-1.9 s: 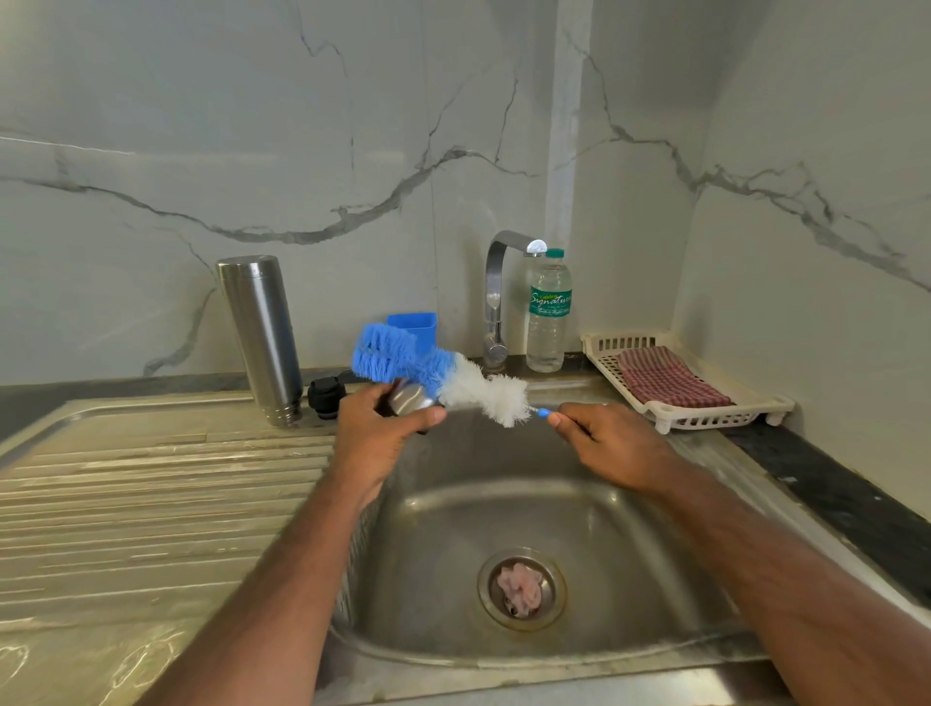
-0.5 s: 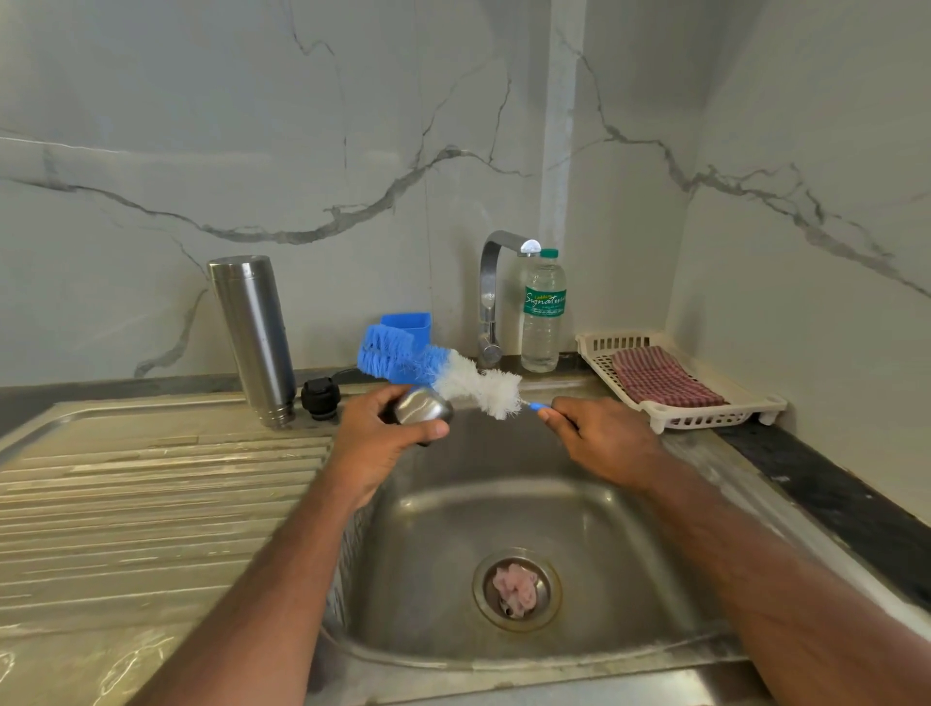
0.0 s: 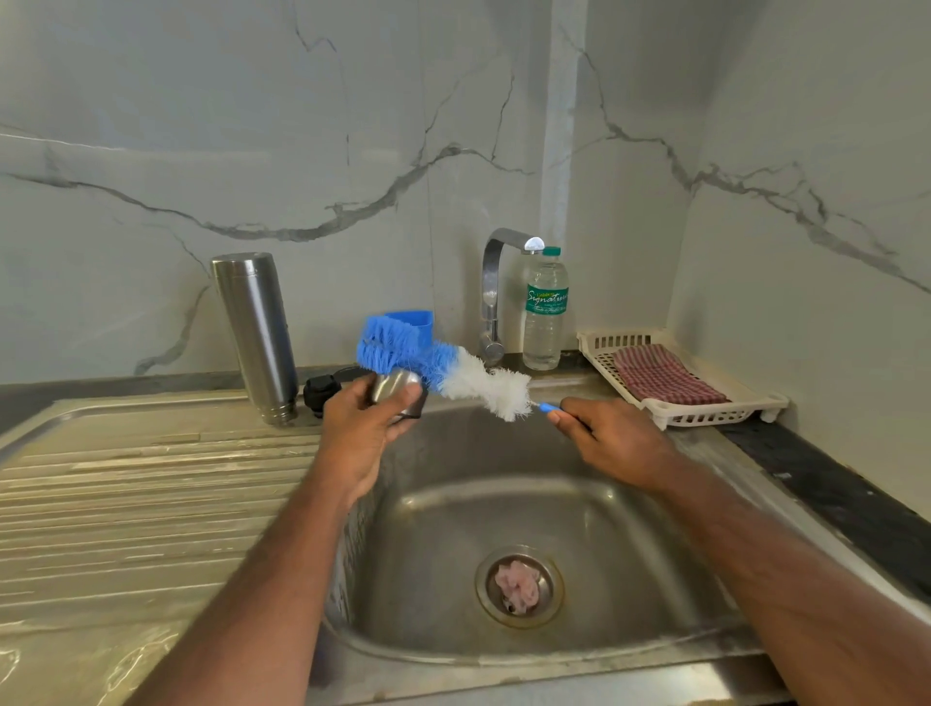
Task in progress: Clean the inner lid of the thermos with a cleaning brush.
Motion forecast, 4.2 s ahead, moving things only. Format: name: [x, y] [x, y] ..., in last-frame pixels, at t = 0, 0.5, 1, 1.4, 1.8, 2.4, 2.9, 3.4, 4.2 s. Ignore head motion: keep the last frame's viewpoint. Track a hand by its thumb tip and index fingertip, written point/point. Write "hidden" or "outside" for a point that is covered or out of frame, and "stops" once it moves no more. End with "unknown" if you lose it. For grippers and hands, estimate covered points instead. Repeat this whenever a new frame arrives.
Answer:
steel thermos cup lid: [397, 393] [414, 388] [396, 393] [426, 399] [424, 392] [414, 397] [398, 398] [425, 392] [425, 396]
blue and white bottle brush: [471, 378] [457, 360] [464, 381] [459, 371] [460, 362] [468, 386] [465, 387] [463, 378] [461, 366]
left hand: [418, 392]/[406, 379] [423, 385]/[423, 381] [409, 390]/[410, 386] [444, 403]/[432, 393] [432, 394]/[429, 384] [414, 377]/[424, 391] [402, 385]/[404, 392] [406, 370]/[430, 385] [439, 400]/[428, 393]
right hand: [553, 411]/[575, 437] [524, 414]/[545, 448] [539, 424]/[561, 454] [534, 417]/[562, 447] [530, 415]/[557, 444] [539, 421]/[563, 453] [546, 423]/[557, 454] [533, 419]/[547, 452] [535, 412]/[549, 446]

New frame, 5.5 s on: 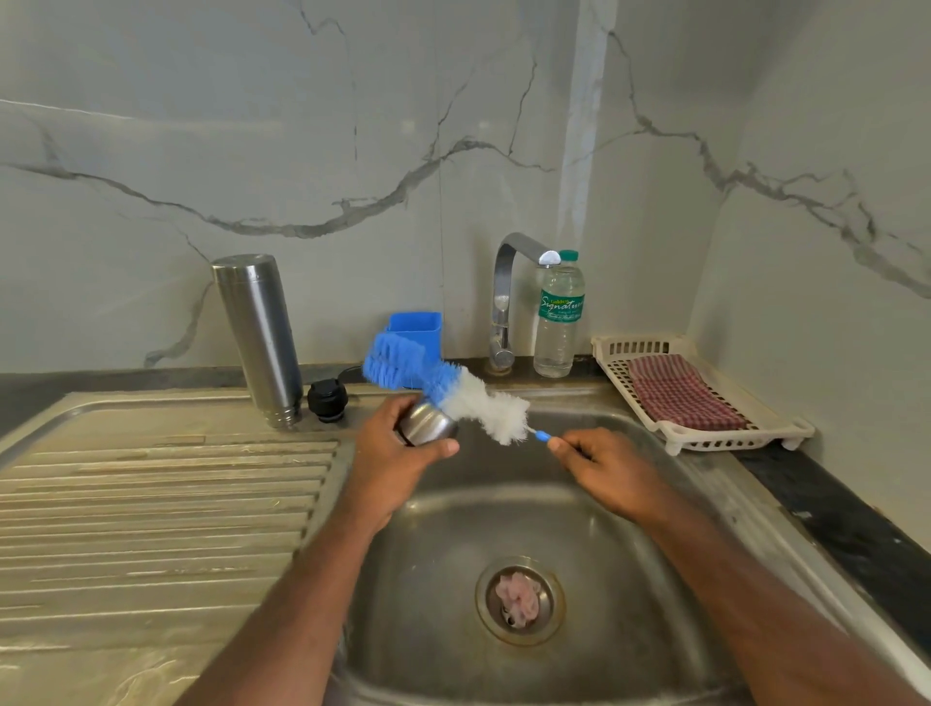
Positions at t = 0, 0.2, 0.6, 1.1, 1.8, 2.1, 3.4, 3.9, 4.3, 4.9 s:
steel thermos cup lid: [425, 422] [412, 408] [401, 413] [433, 409] [426, 411] [440, 418] [393, 410] [406, 408] [427, 407] [404, 411]
blue and white bottle brush: [471, 396] [481, 387] [473, 405] [466, 375] [471, 389] [455, 381] [472, 401] [466, 404] [475, 391] [475, 401]
left hand: [459, 447]/[429, 409] [427, 405]/[413, 392] [424, 409]/[420, 400] [439, 418]/[435, 405] [437, 415]/[438, 404] [445, 418]/[447, 414] [387, 393]/[392, 393] [409, 389]/[421, 397] [443, 418]/[437, 400] [409, 390]/[421, 397]
right hand: [549, 440]/[576, 477] [555, 435]/[581, 471] [550, 444]/[572, 479] [538, 431]/[559, 469] [541, 437]/[561, 472] [526, 437]/[547, 474] [551, 445]/[578, 480] [536, 452]/[560, 487] [538, 444]/[565, 480] [547, 448]/[579, 478]

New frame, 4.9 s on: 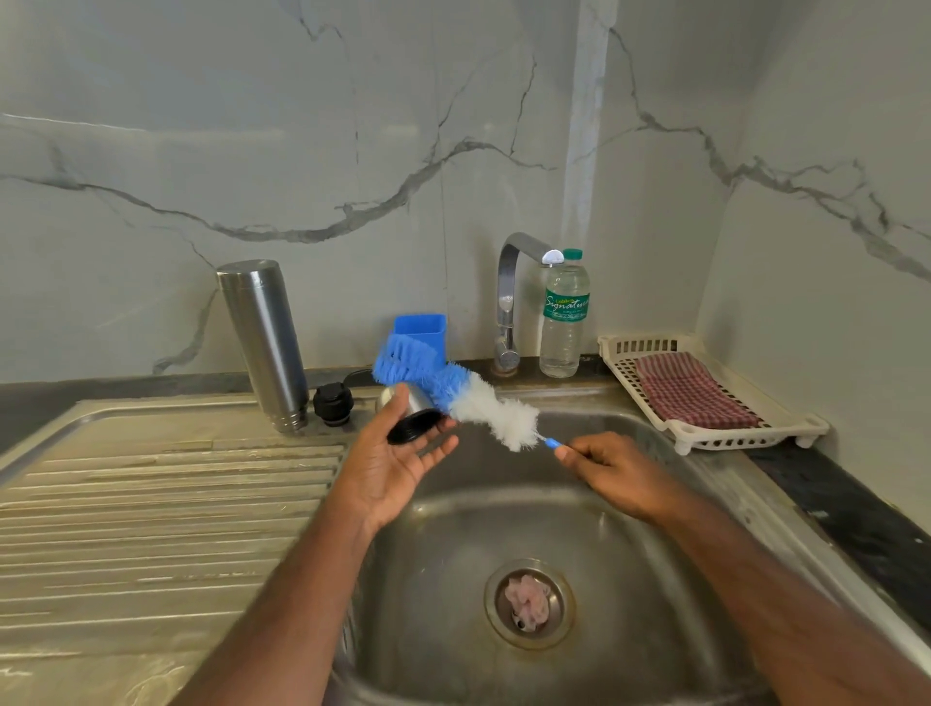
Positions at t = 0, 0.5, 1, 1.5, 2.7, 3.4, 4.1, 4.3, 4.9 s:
steel thermos cup lid: [409, 413] [439, 429] [415, 419] [443, 432] [322, 411] [325, 434] [329, 442] [320, 442] [320, 442]
blue and white bottle brush: [480, 403] [464, 395] [480, 405] [464, 395] [438, 396] [419, 402] [415, 391] [442, 315] [470, 248]
left hand: [413, 392]/[426, 400] [476, 461]/[434, 411] [456, 441]/[418, 399] [478, 454]/[448, 415] [348, 433]/[309, 405] [338, 458]/[302, 427] [341, 434]/[321, 407] [362, 404]/[346, 386] [374, 371]/[367, 360]
right hand: [554, 449]/[587, 480] [534, 444]/[566, 477] [558, 441]/[595, 475] [536, 444]/[575, 477] [515, 437]/[542, 473] [474, 440]/[493, 470] [509, 422]/[501, 421] [565, 324]/[548, 307] [537, 170]/[517, 174]

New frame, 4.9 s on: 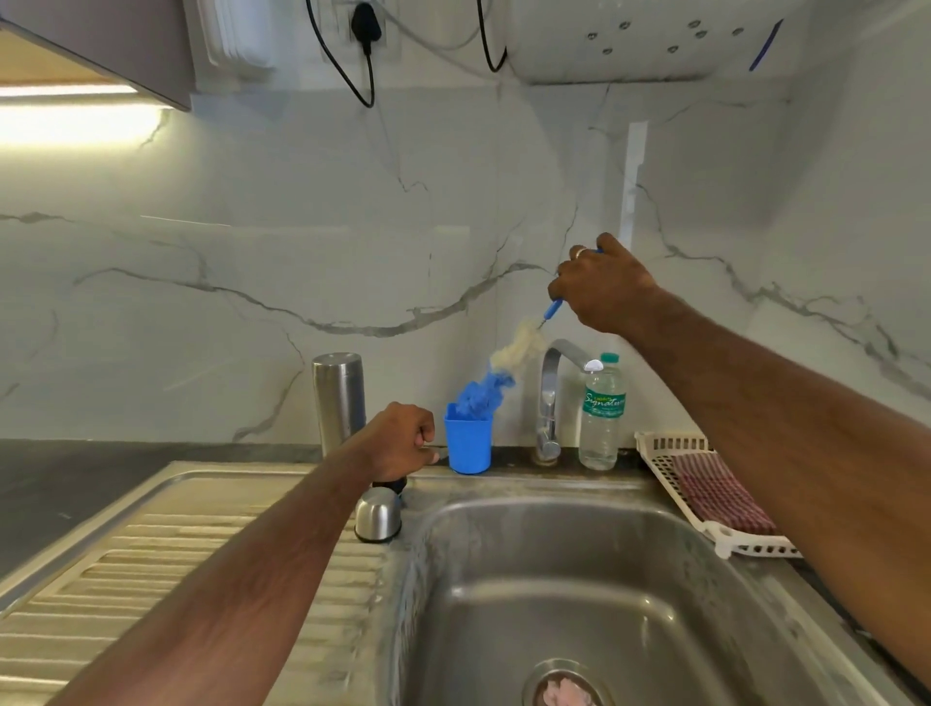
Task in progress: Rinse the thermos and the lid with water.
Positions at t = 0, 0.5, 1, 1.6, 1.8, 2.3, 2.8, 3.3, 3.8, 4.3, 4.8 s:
blue and white bottle brush: [519, 349] [498, 369] [495, 365] stops
steel thermos body: [340, 416] [340, 416] [340, 416] [340, 416] [340, 416] [348, 411] [492, 486] [587, 544] [583, 555] stops
left hand: [434, 454]/[428, 443] [453, 457]/[452, 428] [441, 444]/[440, 428] [340, 443]/[320, 457] [317, 463]/[301, 472] [320, 476]/[278, 504] [459, 452]/[449, 449] [555, 438]/[546, 461] [554, 421]/[554, 424] [549, 420]/[549, 429] [552, 435]/[539, 423]
right hand: [580, 294]/[563, 295] [529, 312]/[525, 324] [521, 344]/[505, 328] [386, 397]/[405, 357] [310, 390]/[365, 334] [358, 371]/[397, 341] [530, 519]/[539, 496] [560, 547]/[579, 526] [557, 554]/[575, 542] stops

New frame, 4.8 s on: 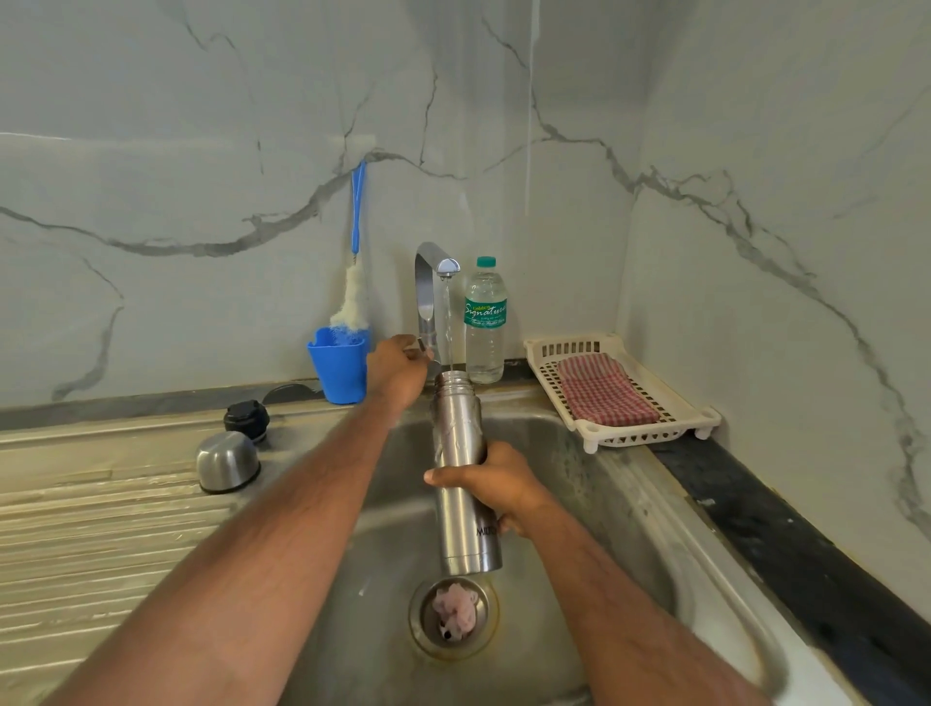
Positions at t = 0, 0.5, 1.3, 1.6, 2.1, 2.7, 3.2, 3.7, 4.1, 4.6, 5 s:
steel thermos body: [464, 473] [451, 456] [428, 454] [414, 475] [412, 448] [435, 427] [429, 454] [441, 429] [428, 435] [424, 467] [405, 445]
left hand: [428, 352]/[416, 340] [452, 423]/[452, 412] [456, 457]/[421, 407] [444, 458]/[431, 427] [445, 470]/[419, 398] [380, 414]/[355, 412] [388, 387]/[361, 382] [452, 418]/[424, 374] [443, 480]/[419, 412] [436, 490]/[428, 441] [429, 481]/[403, 421]
right hand: [424, 482]/[454, 461] [440, 431]/[442, 442] [444, 380]/[448, 387] [447, 377]/[446, 394] [448, 389]/[460, 406] [498, 394]/[501, 399] [420, 476]/[443, 455] [436, 410]/[436, 430] [435, 396]/[464, 392] [430, 389]/[444, 380] [434, 392]/[421, 364]

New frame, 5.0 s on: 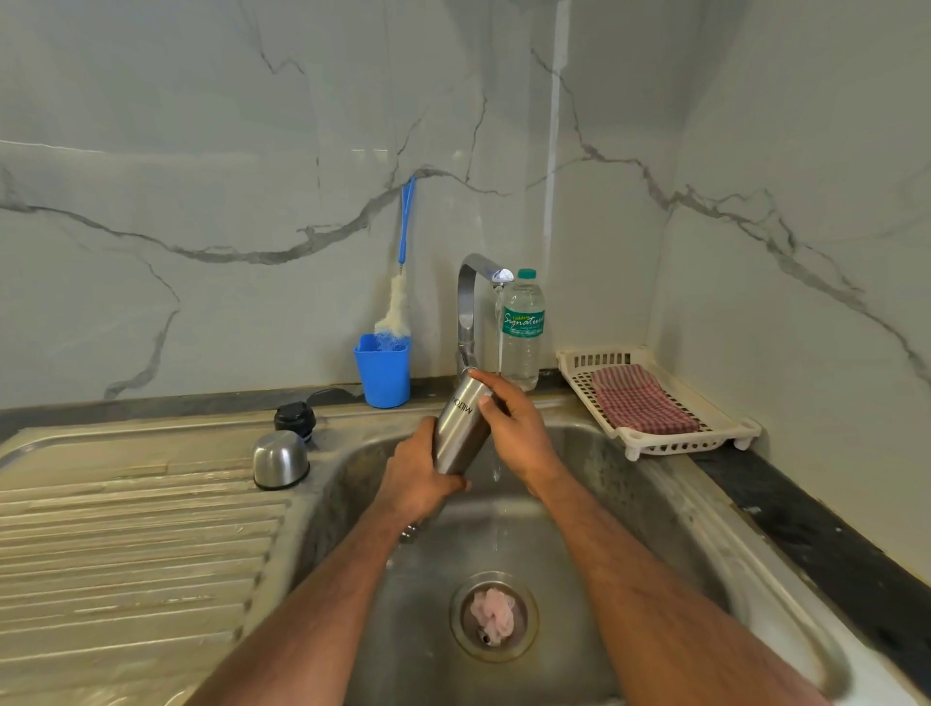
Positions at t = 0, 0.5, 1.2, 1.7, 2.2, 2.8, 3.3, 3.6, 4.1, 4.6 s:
steel thermos body: [449, 448] [458, 450] [479, 456] [482, 431] [485, 454] [466, 429] [454, 420] [458, 422] [495, 432] [489, 424]
left hand: [473, 484]/[446, 425] [472, 492]/[454, 429] [496, 451]/[478, 440] [450, 416]/[492, 460] [487, 449]/[482, 454] [483, 463]/[444, 407] [461, 454]/[438, 391] [472, 454]/[444, 395] [490, 438]/[482, 429] [498, 459]/[472, 434]
right hand: [480, 397]/[469, 370] [486, 400]/[490, 378] [503, 381]/[507, 389] [479, 411]/[505, 380] [517, 375]/[514, 393] [523, 384]/[503, 389] [529, 380]/[515, 390] [529, 375]/[512, 387] [501, 385]/[510, 389] [502, 379]/[510, 386]

